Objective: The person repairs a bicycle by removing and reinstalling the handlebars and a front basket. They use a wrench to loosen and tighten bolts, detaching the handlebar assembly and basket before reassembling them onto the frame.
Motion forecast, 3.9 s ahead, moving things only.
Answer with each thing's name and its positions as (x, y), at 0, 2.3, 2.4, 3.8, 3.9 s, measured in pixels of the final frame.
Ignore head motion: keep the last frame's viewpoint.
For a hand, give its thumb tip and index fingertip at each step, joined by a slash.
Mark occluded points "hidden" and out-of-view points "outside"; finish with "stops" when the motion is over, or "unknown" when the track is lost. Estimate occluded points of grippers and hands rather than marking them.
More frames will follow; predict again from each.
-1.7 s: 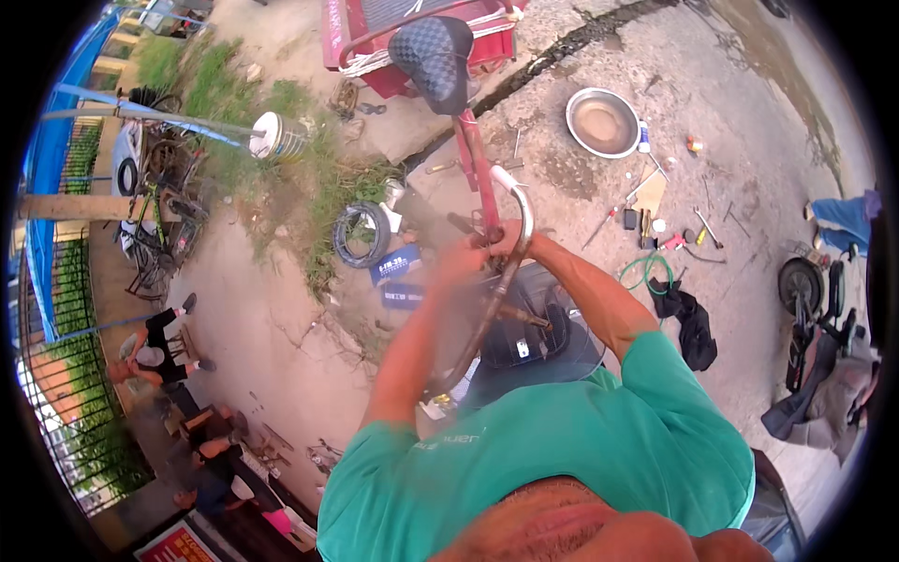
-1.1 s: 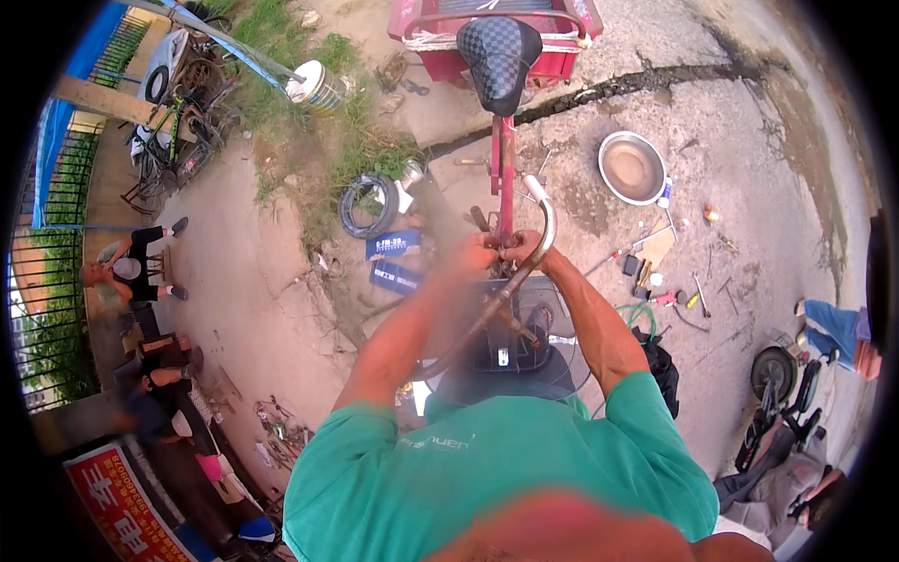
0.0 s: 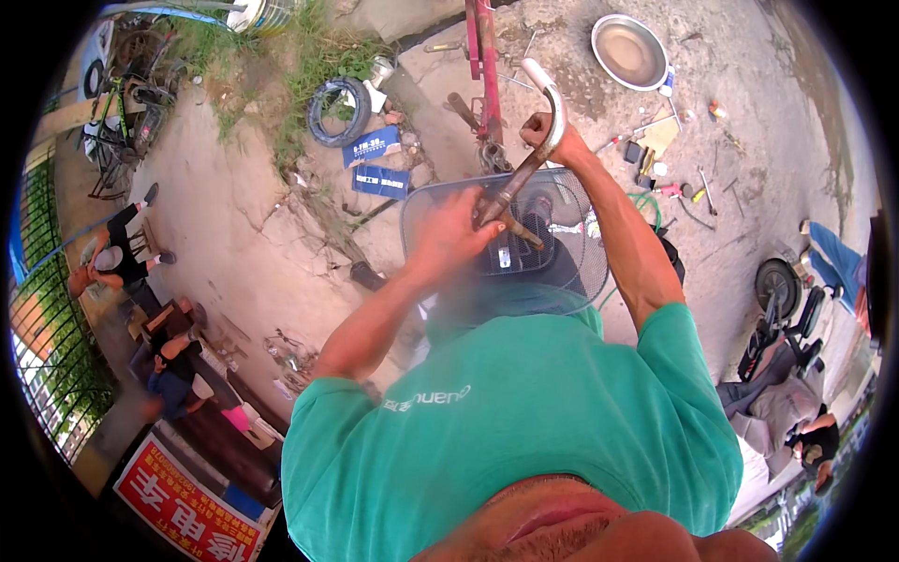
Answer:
rusty chrome handlebar with stem: (490, 211) (400, 105) (401, 99) (425, 82) (430, 80)
left hand: (494, 224)/(479, 190) (414, 123)/(395, 93) (416, 119)/(401, 90) (434, 104)/(409, 78) (439, 103)/(416, 76)
right hand: (520, 136)/(527, 133) (511, 146)/(512, 143) (487, 138)/(491, 136) (466, 124)/(475, 136) (463, 123)/(471, 133)

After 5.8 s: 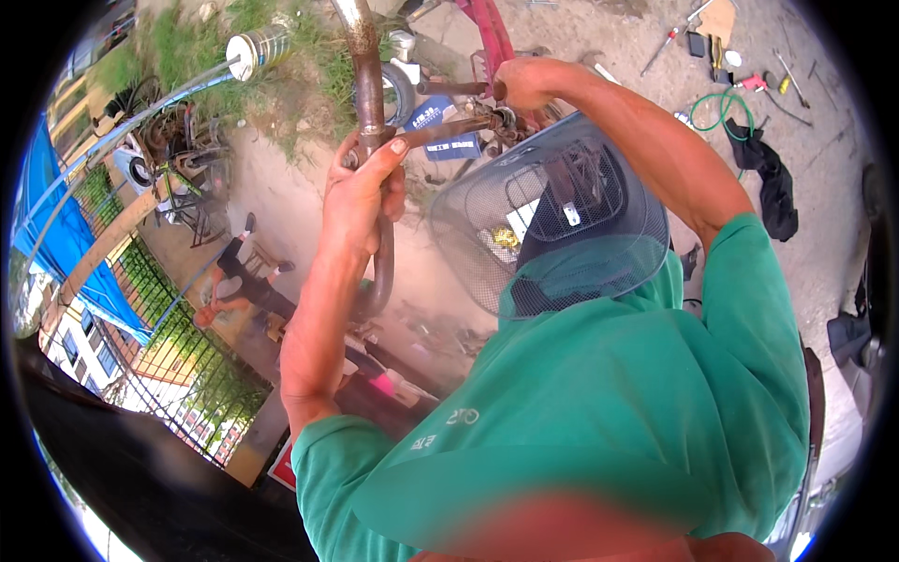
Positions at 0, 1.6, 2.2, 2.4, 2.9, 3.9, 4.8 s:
rusty chrome handlebar with stem: (374, 146) (402, 109) (458, 81) (471, 73) (491, 70) (433, 1) outside
left hand: (399, 139)/(391, 136) (442, 117)/(420, 82) (471, 157)/(471, 141) (492, 128)/(493, 104) (527, 115)/(524, 88) (491, 78)/(487, 49) (496, 72)/(497, 41)
right hand: (504, 104)/(496, 96) (401, 159)/(382, 94) (465, 109)/(457, 68) (479, 101)/(472, 57) (495, 103)/(477, 54) (446, 24)/(419, 4) (429, 18)/outside

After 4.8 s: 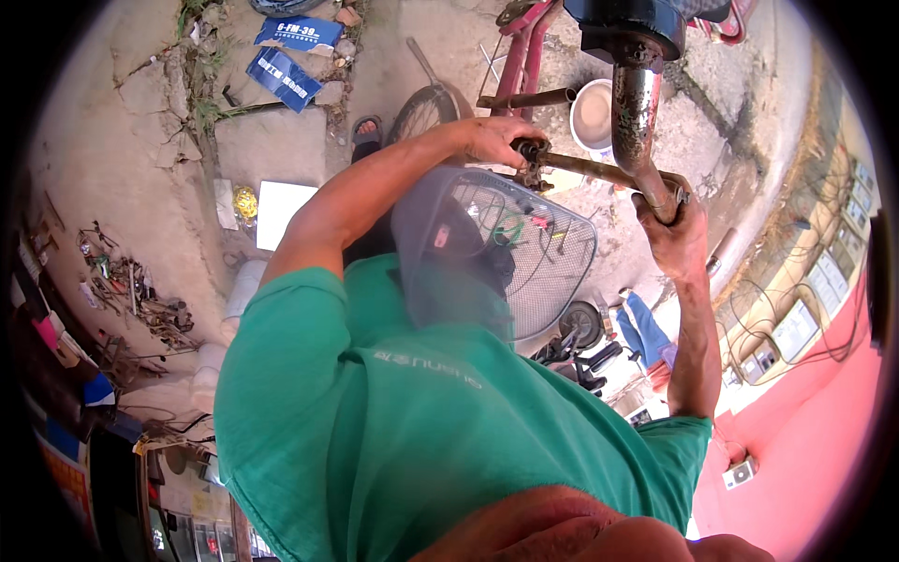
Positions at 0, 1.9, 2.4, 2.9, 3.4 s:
rusty chrome handlebar with stem: (663, 200) (657, 233) (601, 246) (593, 237) (589, 232)
left hand: (526, 162)/(542, 140) (508, 174)/(522, 134) (493, 179)/(510, 128) (492, 138)/(487, 138) (487, 126)/(478, 130)
right hand: (644, 205)/(651, 177) (643, 231)/(664, 216) (591, 234)/(600, 233) (581, 226)/(599, 225) (578, 225)/(592, 221)

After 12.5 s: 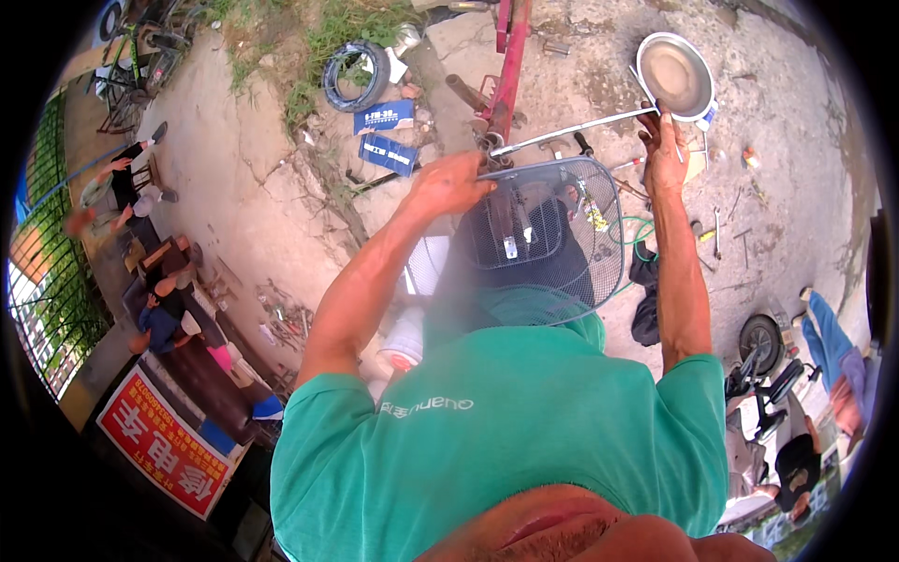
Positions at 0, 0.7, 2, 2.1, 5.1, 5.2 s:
left hand: (490, 185)/(481, 173) (490, 184)/(483, 173) (491, 185)/(482, 173) (491, 185)/(481, 173) (493, 156)/(499, 130) (494, 156)/(499, 131)
right hand: (667, 116)/(654, 102) (647, 106)/(639, 96) (655, 86)/(645, 72) (669, 77)/(657, 66) (500, 139)/(507, 129) (501, 139)/(507, 130)

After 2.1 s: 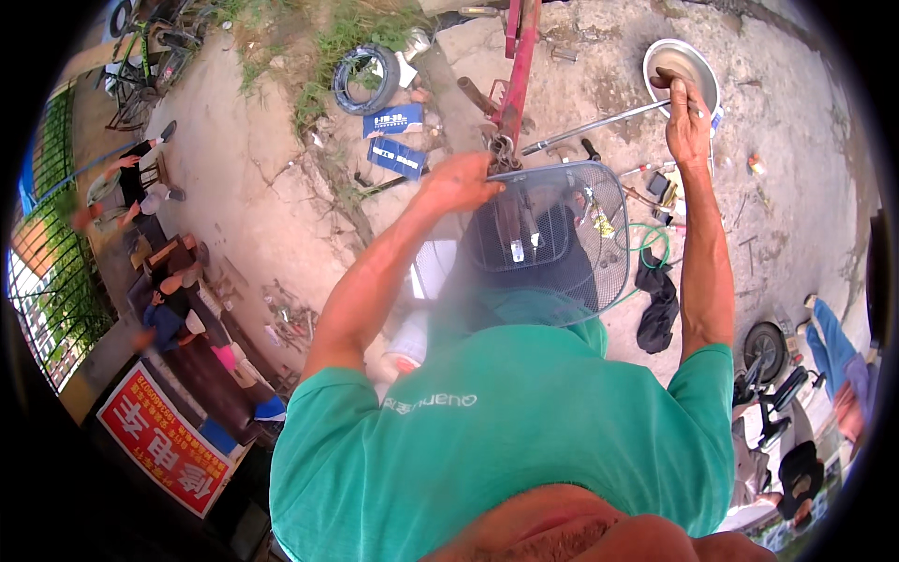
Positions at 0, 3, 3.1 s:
left hand: (501, 186)/(491, 175) (503, 158)/(509, 132) (503, 158)/(509, 134)
right hand: (675, 80)/(664, 69) (510, 141)/(516, 132) (511, 141)/(516, 132)

